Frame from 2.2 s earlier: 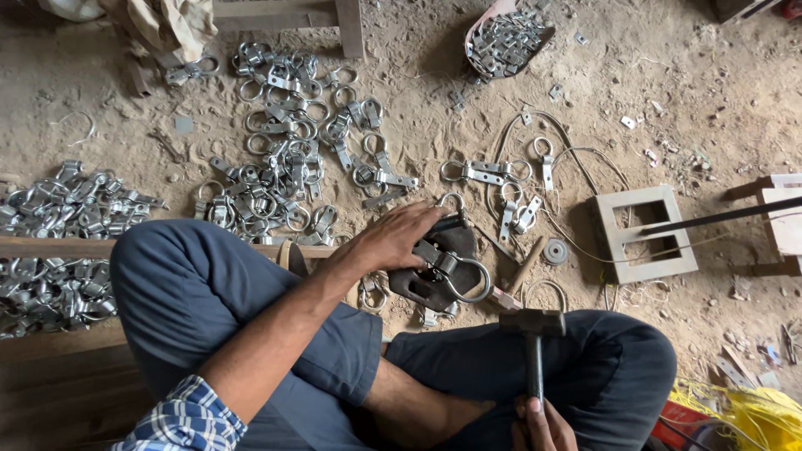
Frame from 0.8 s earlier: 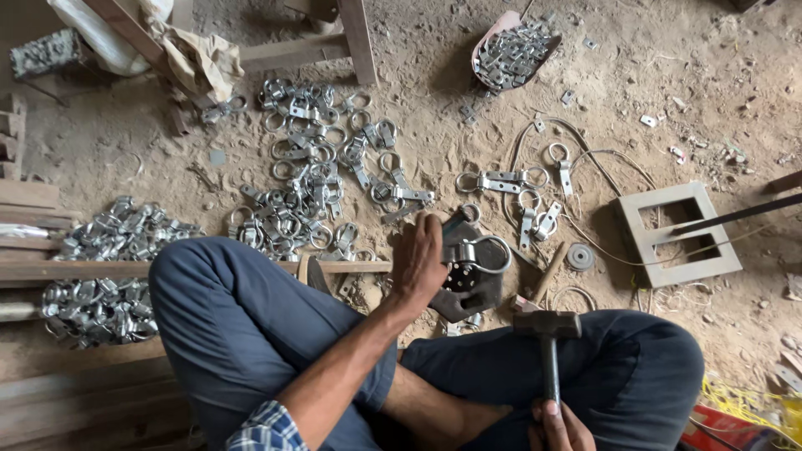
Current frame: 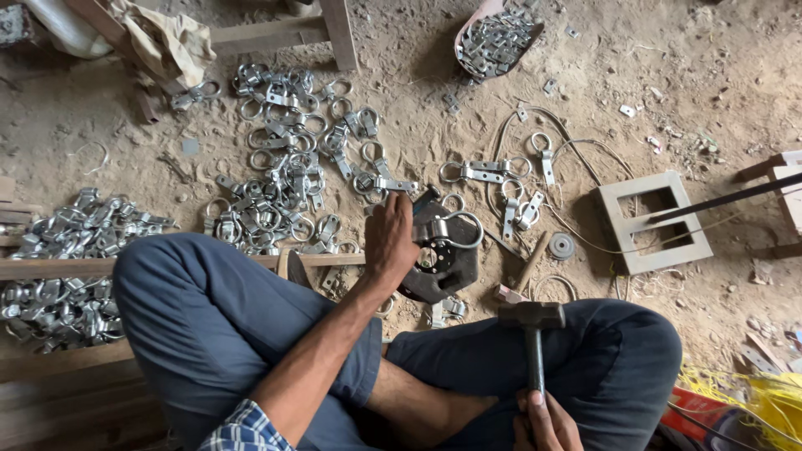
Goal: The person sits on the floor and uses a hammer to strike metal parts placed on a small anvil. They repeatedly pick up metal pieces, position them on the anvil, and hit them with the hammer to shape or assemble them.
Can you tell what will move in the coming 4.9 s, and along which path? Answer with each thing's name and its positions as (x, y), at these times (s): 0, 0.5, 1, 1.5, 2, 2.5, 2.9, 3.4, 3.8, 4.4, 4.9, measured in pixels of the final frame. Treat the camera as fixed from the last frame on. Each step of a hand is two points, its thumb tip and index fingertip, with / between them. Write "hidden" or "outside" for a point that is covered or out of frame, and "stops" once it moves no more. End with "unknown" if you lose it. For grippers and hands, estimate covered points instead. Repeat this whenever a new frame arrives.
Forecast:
dark steel punch: (422, 202) (431, 209) (424, 203) (424, 200) (422, 208) (431, 208) (423, 211) (415, 224) (421, 229) (412, 224) (369, 253)
left hand: (402, 235)/(404, 201) (406, 239)/(410, 205) (413, 241)/(406, 205) (408, 236)/(406, 199) (405, 239)/(404, 209) (405, 239)/(412, 204) (403, 239)/(406, 195) (416, 261)/(401, 225) (414, 256)/(407, 232) (418, 248)/(399, 230) (392, 259)/(392, 248)
right hand: (527, 417)/(535, 396) (545, 388)/(528, 390) (530, 404)/(531, 390) (537, 389)/(517, 402) (534, 388)/(516, 400) (546, 392)/(532, 395) (530, 409)/(530, 391) (546, 382)/(526, 393) (536, 400)/(532, 385) (539, 398)/(533, 386) (550, 379)/(533, 388)

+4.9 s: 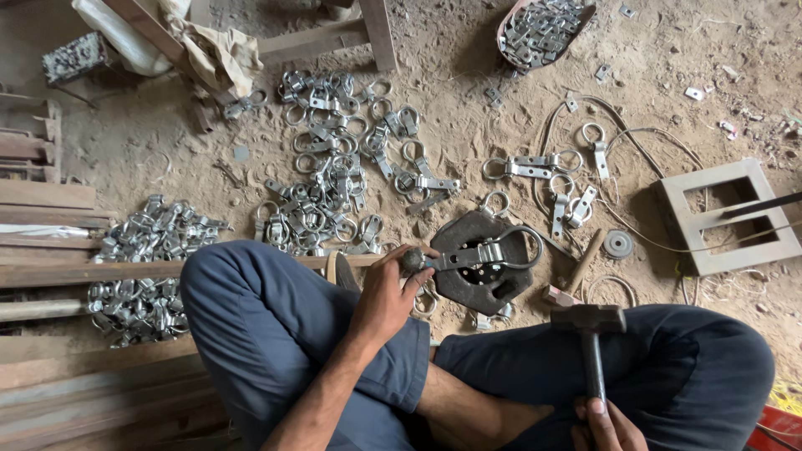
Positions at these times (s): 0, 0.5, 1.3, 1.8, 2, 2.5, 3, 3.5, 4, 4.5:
hammer: (590, 343) (584, 340) (756, 335) (599, 313) (627, 345) (611, 333) (608, 332) (603, 331) (599, 328) (587, 323)
metal strap with large ring: (491, 253) (488, 246) (484, 252) (473, 248) (478, 252) stops
dark steel punch: (411, 262) (423, 256) (456, 257) (434, 240) (407, 248) (412, 255) (413, 254) (425, 257) (411, 253) (437, 254)
left hand: (434, 268)/(433, 257) (438, 265)/(442, 249) (448, 267)/(446, 247) (440, 253)/(440, 241) (426, 256)/(427, 248) (430, 262)/(429, 251) (435, 265)/(434, 251) stops
right hand: (600, 393)/(581, 402) (590, 408)/(583, 400) (577, 369)/(580, 361) (597, 370)/(581, 367) (619, 392)/(596, 390) (618, 393)/(589, 394) (617, 389)/(585, 391) (626, 382)/(578, 390) (612, 383)/(573, 384) (591, 379)/(564, 387)

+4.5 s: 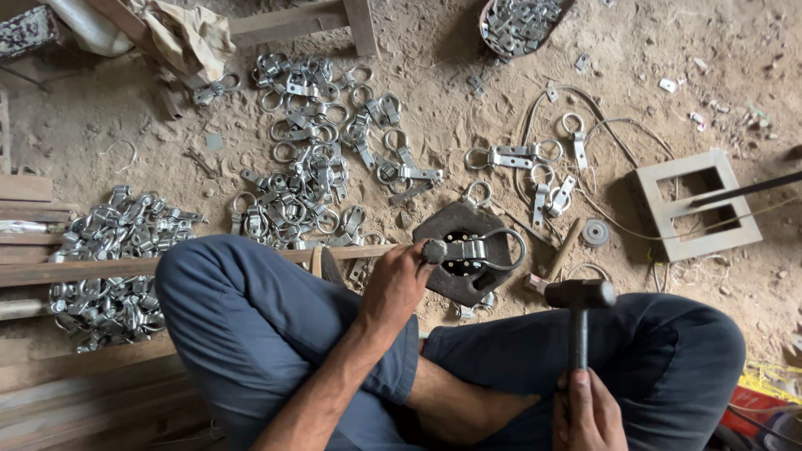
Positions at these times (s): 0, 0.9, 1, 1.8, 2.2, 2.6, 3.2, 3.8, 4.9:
hammer: (579, 318) (564, 318) (596, 323) (596, 325) (526, 309) (513, 281) (606, 328) (592, 325) (594, 325)
metal strap with large ring: (475, 251) (474, 262) (474, 251) (477, 254) (473, 256) (497, 251) (470, 249) (473, 249) (468, 254)
dark steel punch: (432, 253) (435, 267) (426, 252) (411, 257) (438, 260) (452, 253) (383, 242) (409, 252) (431, 256)
left hand: (433, 264)/(428, 253) (437, 275)/(432, 258) (434, 261)/(428, 256) (434, 267)/(427, 257) (437, 271)/(432, 251) (447, 281)/(445, 258) (412, 252)/(410, 241) (430, 261)/(426, 248) (432, 268)/(415, 219)
right hand: (584, 373)/(558, 381) (579, 372)/(591, 361) (581, 374)/(598, 364) (587, 390)/(617, 383) (553, 368)/(555, 363) (557, 352)/(555, 350) (602, 385)/(593, 383) (600, 380)/(580, 391) (602, 375)/(586, 392)

